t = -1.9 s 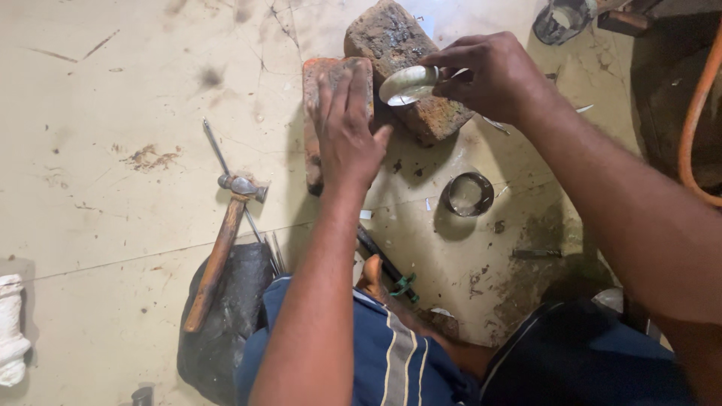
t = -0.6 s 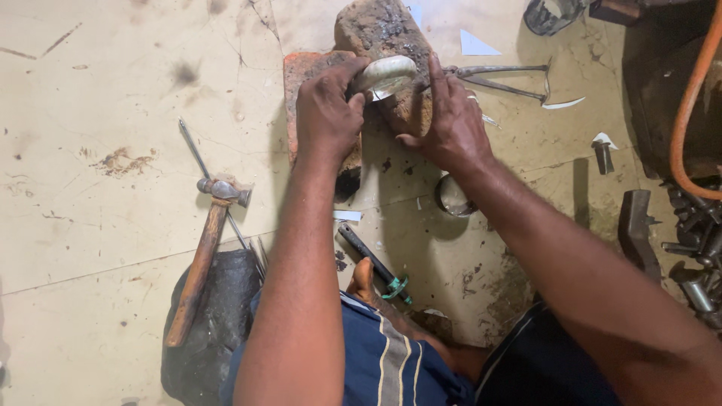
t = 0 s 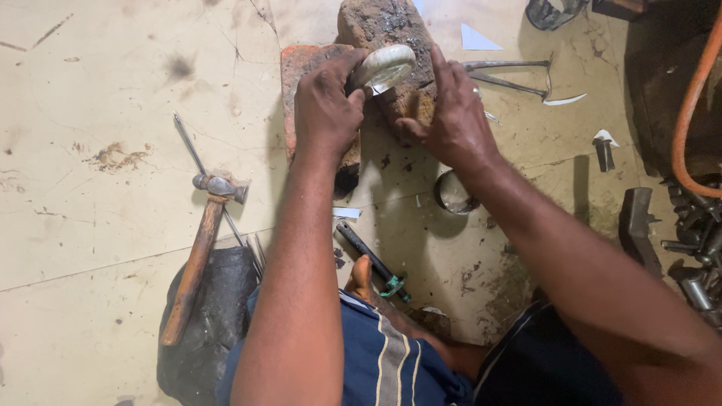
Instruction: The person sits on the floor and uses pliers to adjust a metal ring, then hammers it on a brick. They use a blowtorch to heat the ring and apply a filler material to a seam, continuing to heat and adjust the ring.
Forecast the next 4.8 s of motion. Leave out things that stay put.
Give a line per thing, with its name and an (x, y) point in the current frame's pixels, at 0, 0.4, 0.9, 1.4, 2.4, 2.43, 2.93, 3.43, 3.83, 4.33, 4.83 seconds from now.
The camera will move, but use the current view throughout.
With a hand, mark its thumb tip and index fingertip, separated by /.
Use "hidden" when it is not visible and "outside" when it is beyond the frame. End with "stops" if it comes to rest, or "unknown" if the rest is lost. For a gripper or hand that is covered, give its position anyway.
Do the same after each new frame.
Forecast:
silver metal ring: (384, 69) (382, 72) (395, 77) (411, 86) (358, 45) (359, 46) (354, 58) (376, 68) (359, 66) (356, 66) (388, 94)
soot-blackened brick: hidden hidden hidden hidden outside outside outside outside outside (516, 4) (399, 33)
metal cup with white paste: (554, 9) (554, 9) (554, 9) (554, 9) (564, 36) (569, 44) (613, 99) stops
long iron tongs: (502, 73) (502, 73) (502, 73) (502, 73) (502, 73) (502, 73) (519, 61) (519, 169) stops
left hand: (372, 74)/(370, 22) (373, 74)/(372, 12) (397, 87)/(389, 30) (413, 107)/(408, 29) (345, 78)/(328, 28) (346, 79)/(329, 28) (343, 90)/(329, 34) (361, 108)/(341, 56) (350, 102)/(326, 52) (344, 99)/(332, 45) (366, 110)/(371, 71)
right hand: (386, 123)/(428, 17) (388, 84)/outside (401, 80)/(402, 51) (426, 92)/(422, 62) (563, 54)/(567, 21) (567, 64)/(572, 36) (495, 100)/(511, 89) outside (528, 48)/outside (508, 46)/outside (446, 113)/outside

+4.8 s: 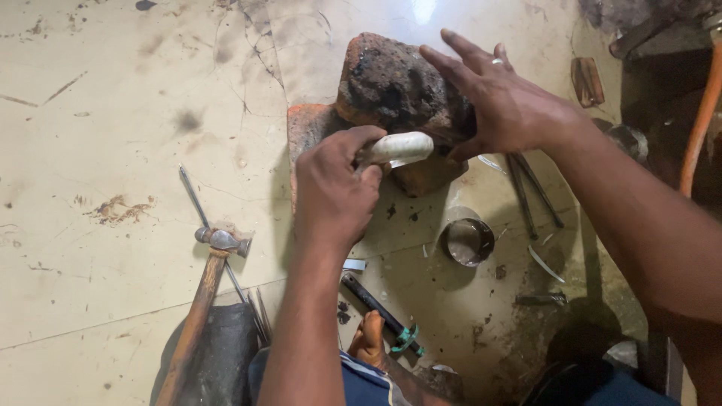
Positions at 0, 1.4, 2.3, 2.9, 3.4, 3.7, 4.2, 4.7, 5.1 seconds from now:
silver metal ring: (396, 150) (419, 138) (420, 147) (420, 147) (418, 145) stops
reddish flat brick: (316, 164) (364, 179) (354, 173) (359, 179) stops
left hand: (373, 166)/(379, 129) (373, 157)/(350, 122) (391, 173)/(383, 130) (396, 174)/(385, 132) (400, 167)/(389, 131) (393, 165)/(381, 132) (400, 166)/(378, 112) (393, 170)/(370, 116) (356, 155)/(328, 106)
right hand: (451, 164)/(420, 45) (445, 147)/(440, 115) (440, 166)/(450, 128) (437, 169)/(445, 125) (442, 160)/(436, 125) (443, 151)/(433, 120) (442, 150)/(431, 116) (442, 146)/(439, 106) (529, 232)/(529, 207)

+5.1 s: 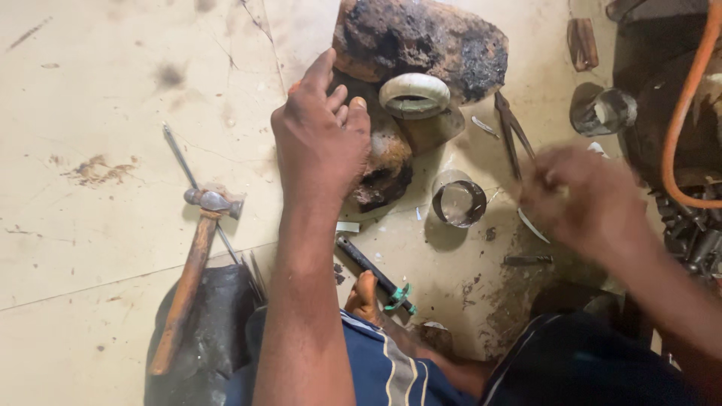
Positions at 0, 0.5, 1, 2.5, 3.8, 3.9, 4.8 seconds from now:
black gas lighter with green grip: (376, 275) (376, 275) (376, 275) (376, 275) (376, 275) (376, 275) (422, 267)
left hand: (352, 107)/(323, 54) (286, 159)/(248, 107) (337, 401)/(309, 368) (321, 372)/(295, 351) outside outside outside
right hand: (520, 189)/(521, 164) (549, 399)/(525, 357) outside/(533, 374) outside (456, 363)/(444, 336) (465, 329)/(455, 307) (439, 292)/(428, 279)

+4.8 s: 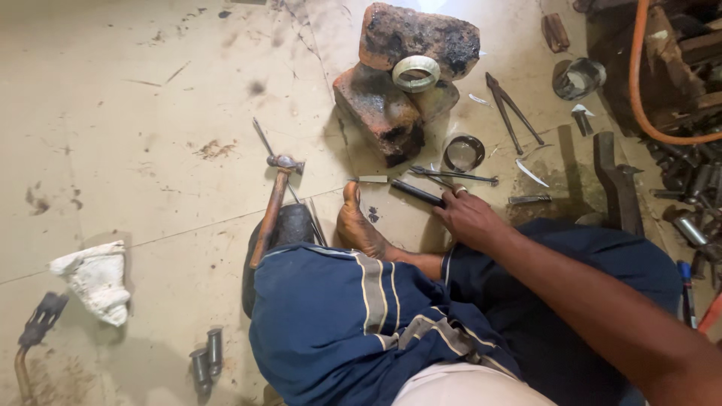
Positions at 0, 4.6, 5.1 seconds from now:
red-handled metal snips: hidden (705, 391) outside
right hand: (442, 217)/(434, 211) (671, 398)/(701, 393) outside

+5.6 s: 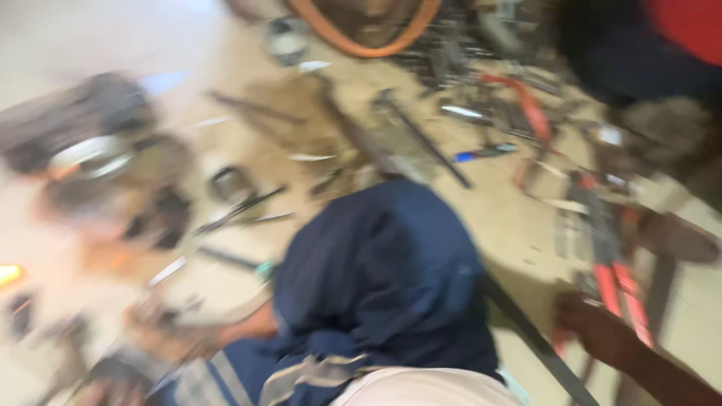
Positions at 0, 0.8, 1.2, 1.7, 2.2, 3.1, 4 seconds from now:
brass blowtorch with brown handle: hidden (97, 404) outside outside outside outside outside
thin metal tweezers: hidden hidden hidden (112, 338) (103, 323) (251, 158) (257, 195)
left hand: (98, 378)/(110, 381) outside/(139, 404) outside outside outside outside outside
right hand: (567, 323)/(551, 323) (278, 304)/(252, 297) (174, 376)/(152, 373) (132, 367)/(120, 339) (120, 342)/(114, 327) (269, 157)/(256, 155) (276, 179)/(268, 186)

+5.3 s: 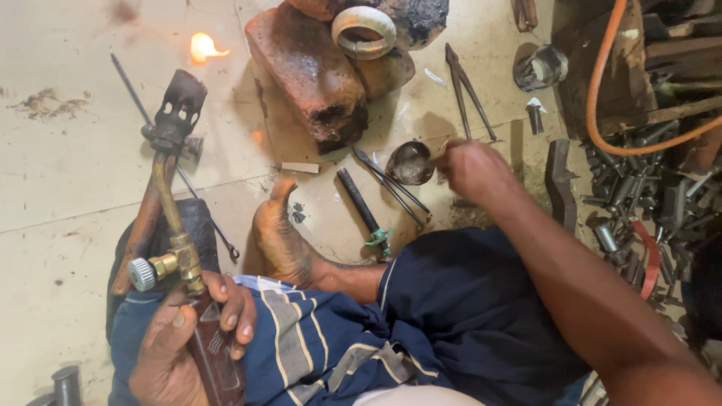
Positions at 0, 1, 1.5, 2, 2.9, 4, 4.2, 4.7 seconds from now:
brass blowtorch with brown handle: (184, 257) (184, 257) (184, 258) (187, 258) (197, 249) (207, 250) stops
thin metal tweezers: (426, 164) (416, 171) (418, 167) (416, 166) (449, 136) (374, 57) stops
left hand: (177, 310)/(220, 292) (176, 308)/(220, 295) (179, 307)/(221, 295) (179, 307)/(221, 293) (191, 304)/(231, 286) (197, 306)/(242, 287) stops
right hand: (447, 167)/(429, 162) (438, 172)/(427, 171) (441, 173)/(426, 167) (439, 172)/(425, 171) (458, 143)/(453, 129) (392, 71)/(395, 72) (392, 71)/(394, 72) (391, 72)/(391, 67)

